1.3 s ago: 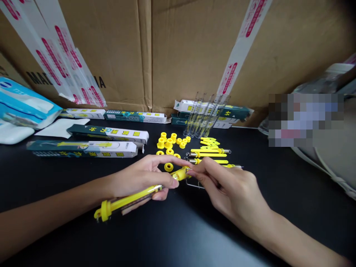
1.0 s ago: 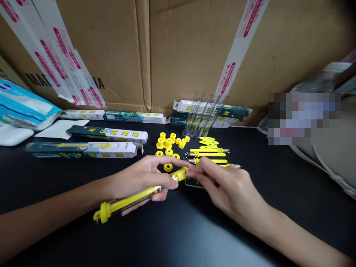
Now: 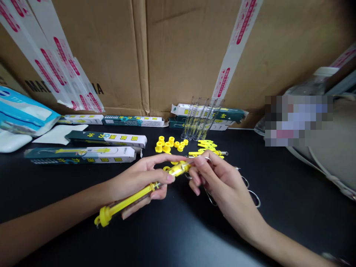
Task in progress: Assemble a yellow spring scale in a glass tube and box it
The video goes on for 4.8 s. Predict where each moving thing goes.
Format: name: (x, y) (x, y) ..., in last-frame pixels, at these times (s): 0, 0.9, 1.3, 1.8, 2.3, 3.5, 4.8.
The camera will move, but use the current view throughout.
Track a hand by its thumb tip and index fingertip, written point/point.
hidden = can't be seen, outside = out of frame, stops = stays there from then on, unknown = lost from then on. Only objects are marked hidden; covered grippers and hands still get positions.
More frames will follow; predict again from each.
yellow spring scale in clear tube: (144, 194) (148, 200) (149, 201) (146, 203) (147, 205) (144, 203) (146, 211)
metal wire loop handle: (199, 166) (199, 167) (191, 172) (189, 173) stops
left hand: (172, 171)/(181, 157) (181, 180)/(184, 166) (185, 182)/(185, 171) (180, 177)/(176, 176) (178, 165)/(181, 191) (179, 162)/(174, 191) (176, 161)/(172, 188)
right hand: (191, 158)/(192, 173) (193, 156)/(195, 167) (187, 160)/(187, 172) (184, 162)/(183, 172) (183, 163)/(183, 174) (183, 170)/(182, 179) (184, 169)/(181, 178)

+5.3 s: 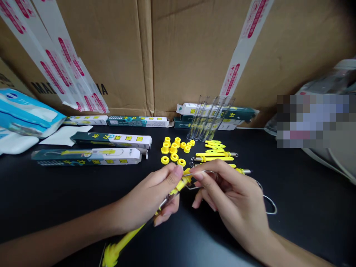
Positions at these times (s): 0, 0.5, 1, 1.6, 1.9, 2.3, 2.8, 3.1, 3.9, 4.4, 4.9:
yellow spring scale in clear tube: (154, 215) (153, 215) (155, 216) (155, 216) (157, 216) (160, 215) (161, 216) (162, 216) (166, 209) (167, 210) (164, 207)
metal wire loop handle: (199, 179) (200, 180) (200, 180) (199, 180) (198, 177) (199, 177) (203, 176) (202, 176) (205, 168) (206, 168) (211, 167)
left hand: (186, 164)/(182, 189) (188, 165)/(183, 196) (185, 165)/(180, 191) (185, 166)/(182, 198) (185, 166)/(182, 202) (183, 170)/(189, 185) (180, 169)/(187, 167) (181, 170)/(188, 170) (190, 192)/(186, 185) (190, 195)/(187, 187) (192, 196)/(188, 191)
right hand: (194, 173)/(190, 181) (193, 173)/(189, 181) (193, 175)/(190, 181) (192, 174)/(188, 181) (193, 167)/(190, 176) (194, 166)/(191, 176) (197, 164)/(195, 172) (197, 165)/(194, 173) (199, 163)/(202, 170) (190, 177)/(218, 177) (192, 177)/(223, 177)

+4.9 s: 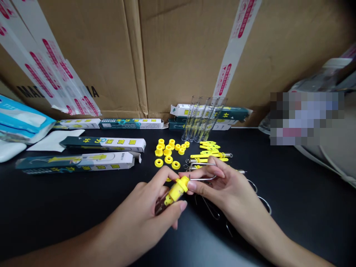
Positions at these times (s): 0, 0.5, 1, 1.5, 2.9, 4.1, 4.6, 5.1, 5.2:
yellow spring scale in clear tube: (156, 215) (150, 216) (153, 214) (152, 213) (152, 214) (154, 219) (152, 221) (148, 225) (147, 226)
metal wire loop handle: (202, 171) (202, 173) (202, 173) (220, 167) (199, 185) (191, 184) (190, 183) (189, 186) (189, 186)
left hand: (185, 201)/(181, 197) (187, 197)/(180, 167) (185, 196)/(177, 166) (185, 197)/(176, 167) (182, 196)/(182, 173) (171, 180)/(180, 170) (174, 175)/(183, 171) (176, 171)/(186, 175) (176, 170)/(187, 176)
right hand: (182, 184)/(215, 181) (183, 177)/(212, 182) (181, 178)/(213, 181) (205, 173)/(208, 167) (193, 173)/(199, 182) (180, 178)/(200, 195) (176, 176)/(204, 189) (180, 180)/(209, 197) (181, 180)/(210, 197)

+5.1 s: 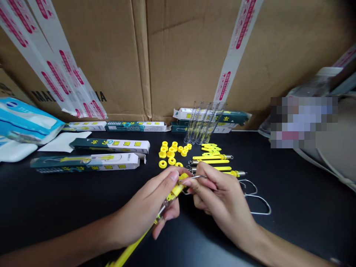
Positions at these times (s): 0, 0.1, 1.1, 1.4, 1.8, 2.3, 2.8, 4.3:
yellow spring scale in clear tube: (155, 220) (154, 221) (150, 217) (150, 217) (144, 209) (140, 208) (142, 212) (146, 221)
metal wire loop handle: (193, 184) (193, 184) (190, 174) (187, 171) (185, 169) (180, 168) (182, 179) (182, 185)
left hand: (180, 170)/(189, 175) (181, 169)/(190, 176) (175, 164)/(187, 174) (174, 166)/(187, 173) (177, 167)/(187, 185) (169, 170)/(171, 187) (172, 170)/(172, 230) (183, 175)/(175, 187)
right hand: (185, 178)/(212, 194) (185, 178)/(213, 194) (200, 156)/(203, 183) (193, 154)/(195, 178) (192, 157)/(195, 183) (192, 168)/(184, 156) (193, 178)/(182, 184) (192, 185)/(194, 194)

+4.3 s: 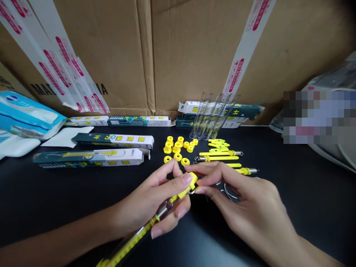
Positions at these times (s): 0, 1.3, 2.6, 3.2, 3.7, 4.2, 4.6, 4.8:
yellow spring scale in clear tube: (152, 221) (163, 220) (167, 220) (186, 182) (188, 181) (195, 175) (192, 177) (192, 174)
metal wire loop handle: (190, 182) (199, 190) (202, 193) hidden hidden (251, 164) hidden hidden
left hand: (191, 172)/(182, 185) (200, 200)/(197, 188) (210, 203)/(198, 189) (169, 170)/(187, 180) (171, 205)/(176, 179) (169, 197)/(164, 188) (170, 202)/(160, 211) (166, 198)/(159, 206)
right hand: (201, 182)/(203, 193) (211, 191)/(190, 181) (209, 193)/(191, 185) (219, 178)/(213, 168) (226, 176)/(221, 167) (237, 174)/(225, 156) (236, 156)/(228, 152) (234, 159)/(224, 150)

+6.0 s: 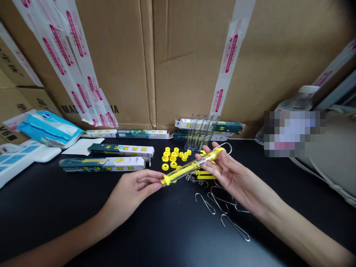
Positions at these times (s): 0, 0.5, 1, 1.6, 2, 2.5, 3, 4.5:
yellow spring scale in clear tube: (192, 165) (195, 173) (195, 173) (196, 174) (190, 171) (195, 173) (195, 172) (186, 167)
metal wire loop handle: (222, 151) (233, 153) (206, 163) (206, 164) (204, 160) (212, 167) (213, 166) (199, 168)
left hand: (163, 185)/(165, 178) (170, 200)/(173, 190) (171, 201)/(173, 195) (174, 213)/(174, 193) (169, 194)/(168, 193) (170, 195)/(165, 196) (169, 197)/(163, 194) (165, 180)/(162, 172)
right hand: (216, 148)/(211, 142) (221, 147)/(212, 140) (211, 156)/(214, 131) (208, 158)/(216, 143) (218, 153)/(215, 149) (228, 147)/(226, 155) (237, 145)/(226, 154) (210, 151)/(204, 149)

